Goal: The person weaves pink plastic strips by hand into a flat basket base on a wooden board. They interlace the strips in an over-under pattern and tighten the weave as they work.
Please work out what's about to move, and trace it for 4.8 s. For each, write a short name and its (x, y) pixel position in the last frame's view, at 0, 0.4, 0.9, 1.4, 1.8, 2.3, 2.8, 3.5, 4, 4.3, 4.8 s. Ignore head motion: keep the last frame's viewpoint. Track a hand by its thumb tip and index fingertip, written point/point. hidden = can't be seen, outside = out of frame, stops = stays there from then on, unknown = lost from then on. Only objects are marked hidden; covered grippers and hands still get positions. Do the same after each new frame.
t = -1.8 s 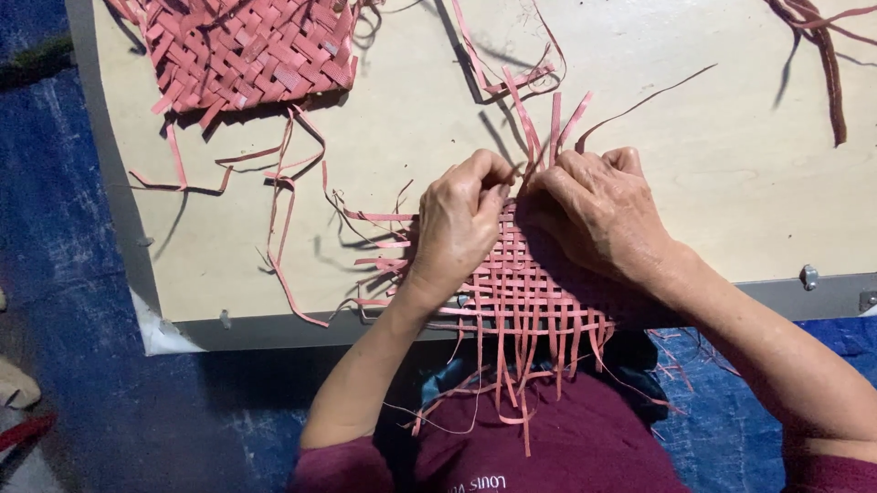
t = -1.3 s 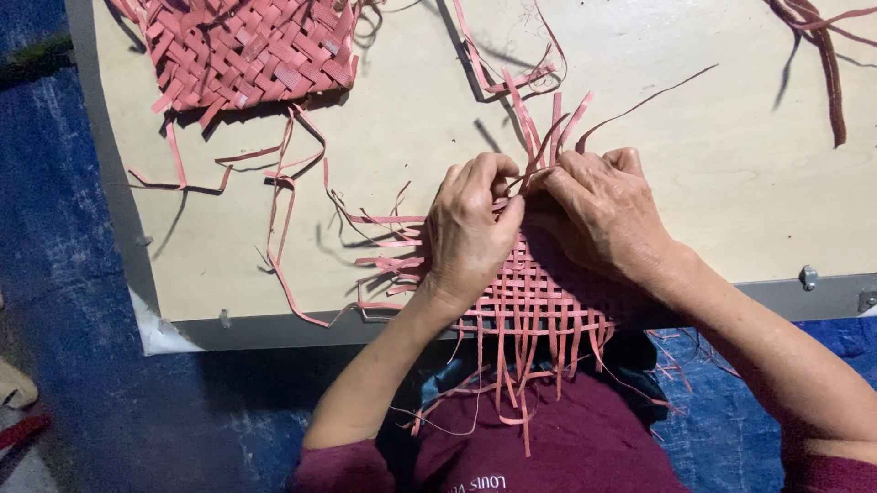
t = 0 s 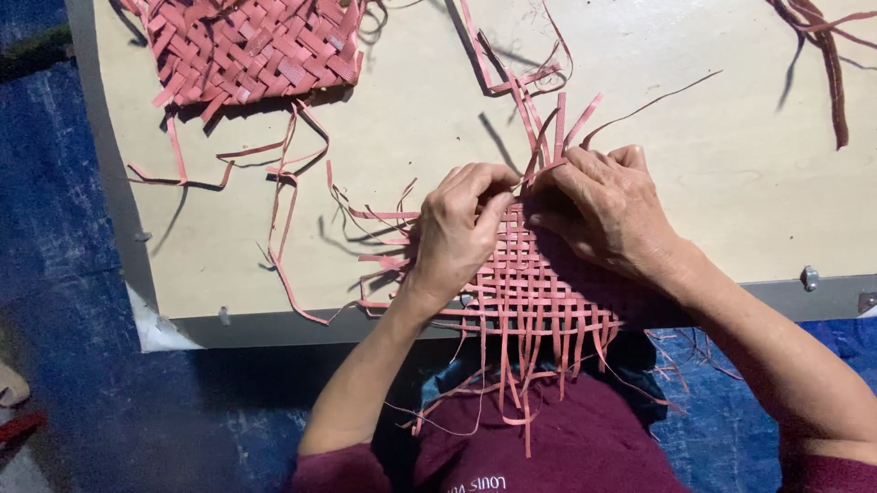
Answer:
left hand: (505, 195)/(517, 182) (515, 194)/(515, 190) (519, 190)/(517, 185) (506, 195)/(510, 205) (499, 202)/(512, 203) (501, 196)/(516, 194) (520, 193)/(515, 192) (511, 192)/(508, 181) (508, 179)/(506, 189) (513, 186)/(514, 183) (503, 190)/(511, 181)
right hand: (529, 213)/(541, 188) (536, 214)/(539, 188) (534, 214)/(537, 185) (537, 192)/(539, 187) (542, 193)/(547, 193) (537, 193)/(545, 199) (577, 170)/(549, 167) (525, 166)/(531, 155) (538, 214)/(542, 215) (534, 211)/(536, 208) (548, 175)/(548, 157)

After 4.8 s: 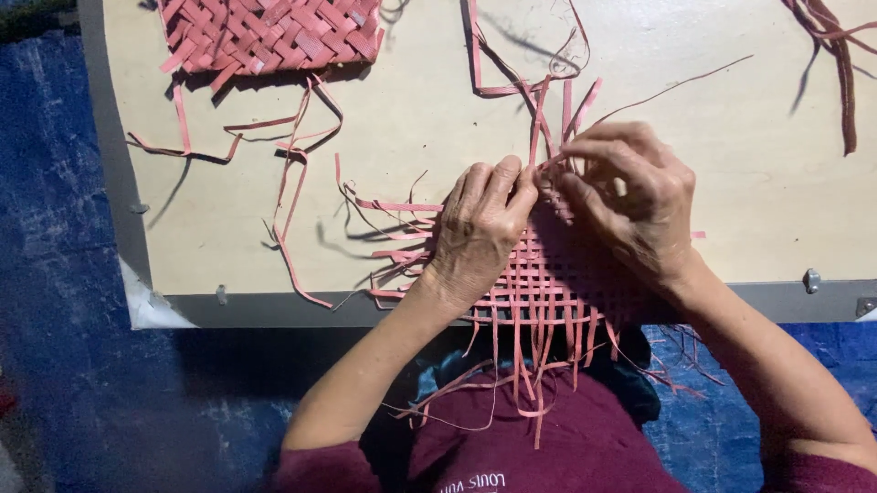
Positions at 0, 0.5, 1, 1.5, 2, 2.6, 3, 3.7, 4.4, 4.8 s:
left hand: (517, 187)/(527, 178) (521, 188)/(529, 184) (512, 189)/(525, 187) (532, 159)/(527, 155) (521, 187)/(551, 162) (545, 186)/(560, 181) (550, 178)/(562, 172) (553, 188)/(567, 186) (556, 178)/(569, 176) (558, 182)/(567, 179)
right hand: (564, 173)/(566, 155) (570, 169)/(566, 170) (577, 184)/(557, 183) (576, 186)/(558, 185) (572, 183)/(562, 192) (682, 157)/(676, 134) (597, 156)/(584, 148) (577, 163)/(582, 155) (587, 191)/(596, 185) (602, 186)/(603, 168)

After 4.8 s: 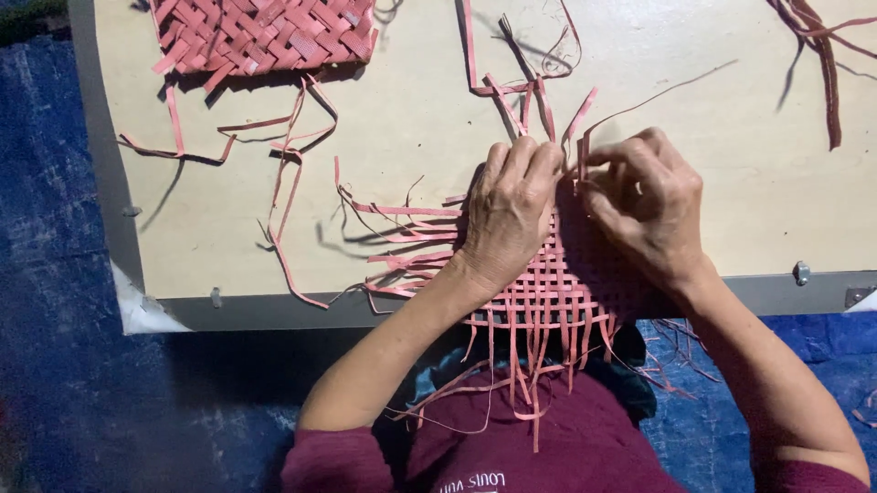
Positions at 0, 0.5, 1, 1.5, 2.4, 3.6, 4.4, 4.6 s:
left hand: (548, 179)/(557, 175) (559, 205)/(558, 180) (564, 203)/(554, 184) (550, 185)/(570, 173) (565, 203)/(572, 184) (575, 190)/(555, 203) (562, 188)/(555, 191) (560, 188)/(553, 188)
right hand: (590, 182)/(591, 164) (583, 200)/(575, 172) (606, 182)/(600, 163) (613, 185)/(624, 143) (585, 196)/(591, 171) (603, 186)/(597, 212) (608, 184)/(621, 185) (582, 197)/(604, 178)

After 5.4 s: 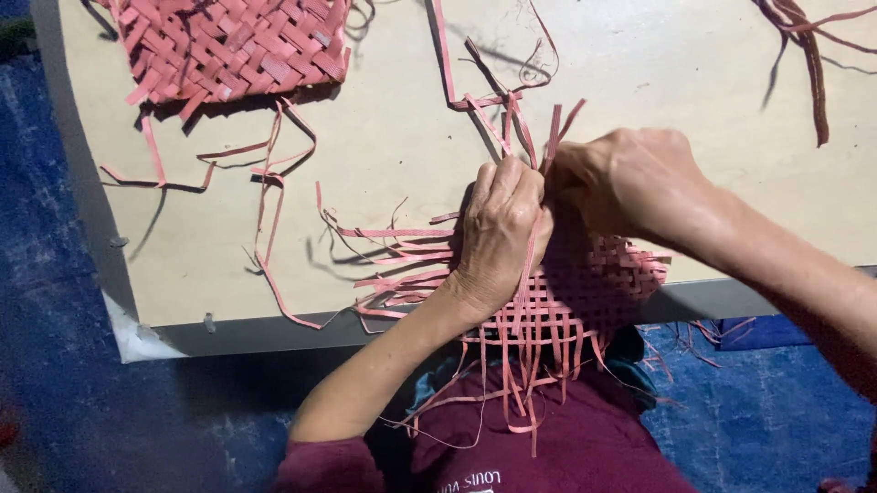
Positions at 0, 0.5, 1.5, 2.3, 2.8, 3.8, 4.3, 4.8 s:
left hand: (535, 209)/(536, 206) (542, 174)/(555, 156) (544, 170)/(518, 151) (522, 187)/(521, 190) (522, 189)/(537, 189) (527, 192)/(534, 190) (530, 197)/(535, 194) (522, 207)/(542, 188)
right hand: (583, 193)/(582, 196) (571, 194)/(577, 187) (572, 205)/(571, 203) (569, 210)/(571, 200) (568, 210)/(570, 194) (574, 212)/(570, 185) (564, 207)/(556, 184) (555, 215)/(546, 190)

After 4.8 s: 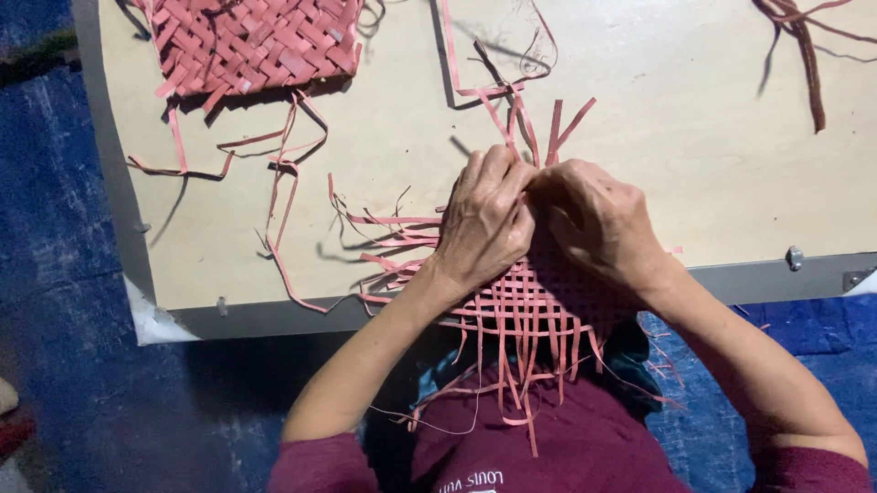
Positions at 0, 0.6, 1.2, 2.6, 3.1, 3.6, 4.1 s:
left hand: (515, 203)/(533, 185) (509, 179)/(523, 162) (518, 189)/(523, 184) (496, 177)/(506, 141) (510, 197)/(504, 182) (508, 178)/(509, 174) (503, 199)/(520, 198)
right hand: (547, 212)/(537, 186) (531, 193)/(531, 187) (538, 192)/(542, 179) (540, 204)/(542, 191) (538, 187)/(553, 186) (536, 174)/(550, 177) (546, 166)/(556, 177)

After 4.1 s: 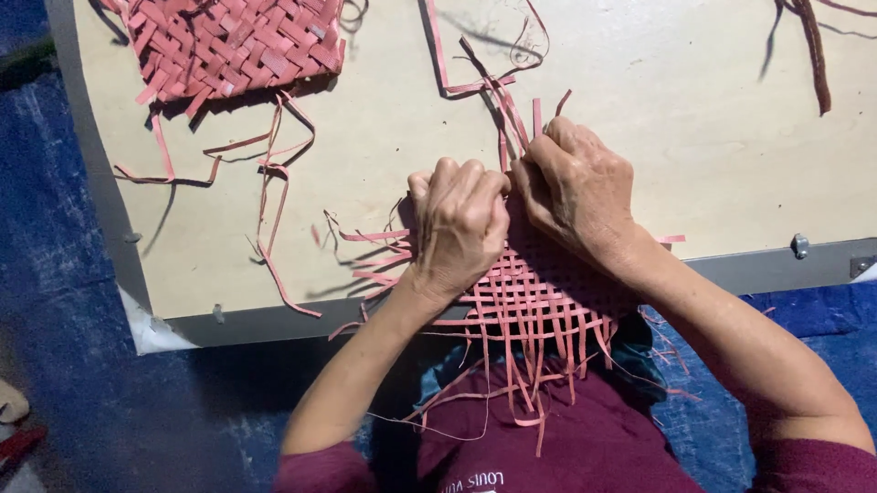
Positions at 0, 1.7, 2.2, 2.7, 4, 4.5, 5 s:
partly woven pink basket base: (521, 268) (527, 262) (526, 254) (527, 258) (511, 195) (512, 202) (510, 205)
left hand: (487, 195)/(503, 194) (484, 218)/(496, 199) (484, 212)/(500, 186) (485, 210)/(504, 187) (491, 116)/(490, 106) (501, 127)/(494, 122) (503, 154)/(497, 134)

